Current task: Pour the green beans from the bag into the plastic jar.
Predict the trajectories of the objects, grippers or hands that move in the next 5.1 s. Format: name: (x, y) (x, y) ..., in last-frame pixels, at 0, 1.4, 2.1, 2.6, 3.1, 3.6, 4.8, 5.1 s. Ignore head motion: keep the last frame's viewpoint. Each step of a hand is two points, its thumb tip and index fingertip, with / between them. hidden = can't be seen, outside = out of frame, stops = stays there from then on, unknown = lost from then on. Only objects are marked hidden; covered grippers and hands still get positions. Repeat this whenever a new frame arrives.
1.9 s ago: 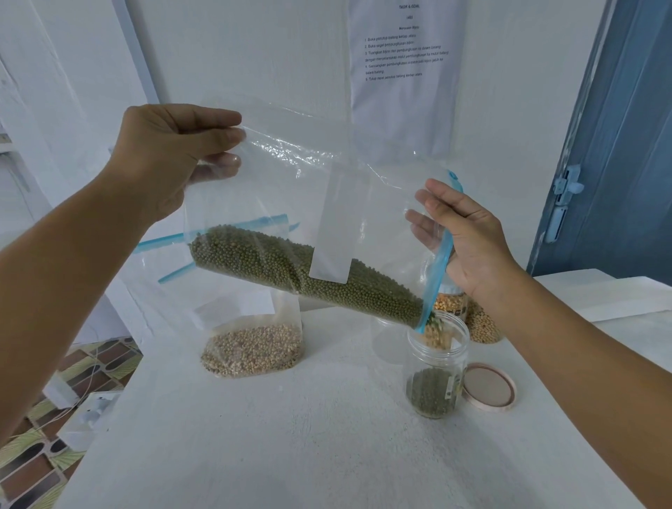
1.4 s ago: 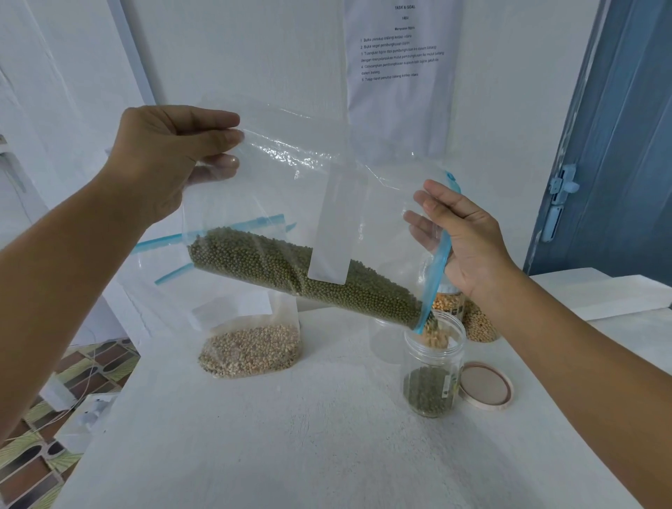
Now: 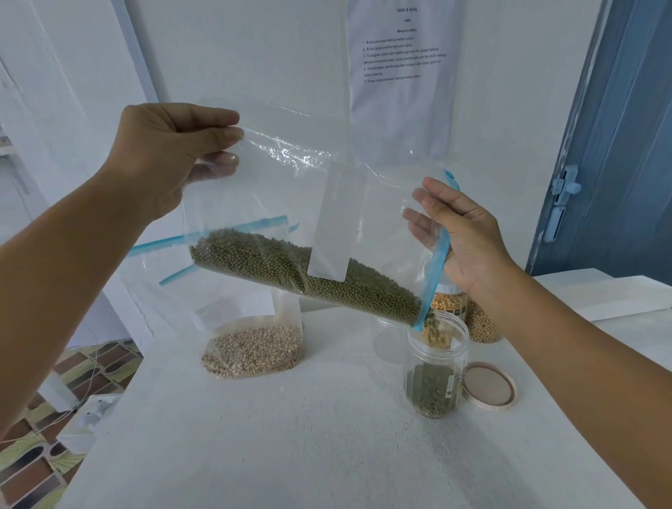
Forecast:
left hand: (235, 136)/(233, 122) (236, 131)/(234, 117) (241, 135)/(239, 120) (241, 139)/(239, 125) (239, 137)/(239, 118) (242, 135)/(242, 117) (244, 131)/(243, 115) (248, 130)/(248, 114)

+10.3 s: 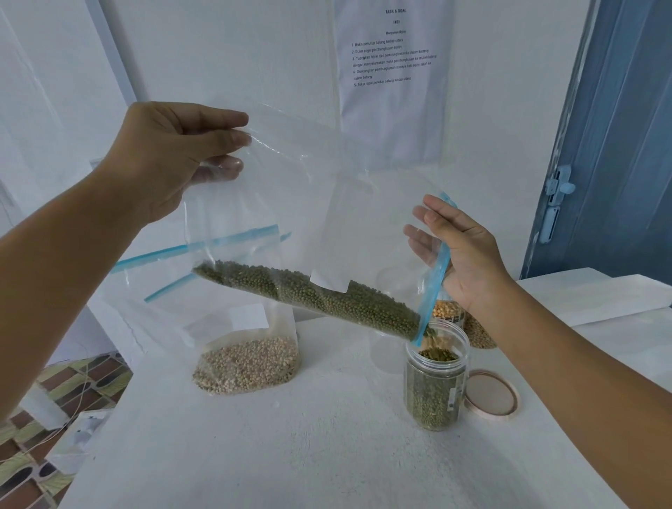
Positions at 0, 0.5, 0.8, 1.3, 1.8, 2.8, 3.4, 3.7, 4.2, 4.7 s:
left hand: (237, 137)/(240, 122) (239, 140)/(240, 123) (240, 139)/(241, 122) (245, 139)/(246, 121) (243, 126)/(245, 111) (249, 124)/(251, 109) (252, 123)/(254, 107) stops

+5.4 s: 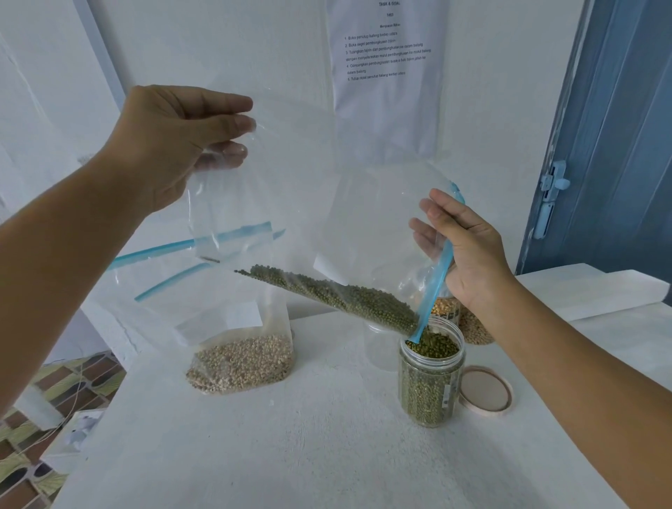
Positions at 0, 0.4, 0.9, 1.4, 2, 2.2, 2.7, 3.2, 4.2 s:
clear zip bag of green beans: (319, 225) (321, 225) (325, 258) (321, 304) (327, 321) (330, 314) (333, 312) (331, 312) (319, 316)
left hand: (243, 121)/(245, 105) (244, 124)/(246, 109) (216, 214)/(215, 197) (208, 328)/(216, 314) (324, 323)/(329, 308) (352, 299)/(356, 291) (326, 284)/(329, 277) (318, 280)/(320, 273) (297, 284)/(298, 280)
right hand: (427, 210)/(430, 195) (431, 210)/(433, 194) (423, 220)/(420, 201) (388, 249)/(378, 234) (374, 273)/(359, 257) (383, 278)/(367, 261) (439, 323)/(423, 299) (416, 337)/(398, 316) (421, 326)/(391, 307)

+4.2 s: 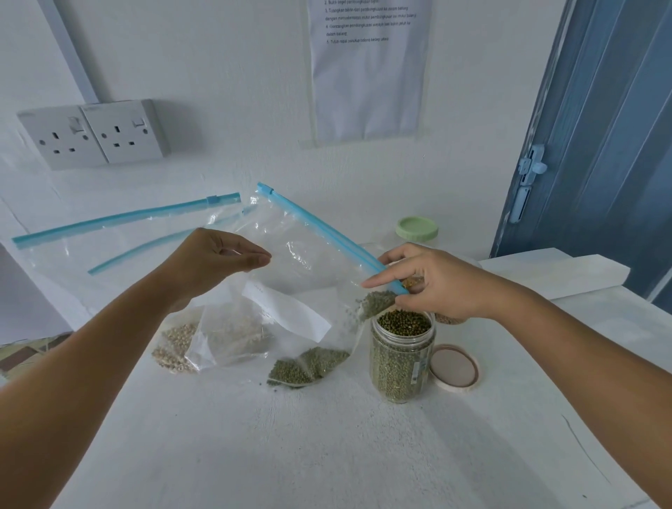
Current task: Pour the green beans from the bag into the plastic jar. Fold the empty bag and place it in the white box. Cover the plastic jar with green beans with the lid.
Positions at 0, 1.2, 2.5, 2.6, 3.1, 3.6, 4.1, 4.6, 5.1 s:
clear zip bag of green beans: (289, 293) (273, 293) (207, 296) (208, 298) (211, 303) stops
pale pink jar lid: (454, 368) (454, 368) (454, 368) (454, 368) (454, 368) (454, 368) (452, 369) (442, 302) (403, 314)
left hand: (267, 260)/(269, 255) (242, 262)/(244, 258) (143, 297)/(148, 285) (147, 296)/(150, 285) (181, 310)/(147, 273) (446, 353)/(382, 292) (438, 351)/(384, 304) (435, 363)/(390, 309) (414, 366)/(387, 310)
right hand: (393, 304)/(364, 285) (374, 268)/(358, 255) (274, 249)/(258, 245) (275, 249)/(259, 244) (304, 256)/(294, 246) (456, 292)/(457, 288) (447, 402)/(460, 359) (443, 330)/(430, 282) (403, 345)/(381, 286)

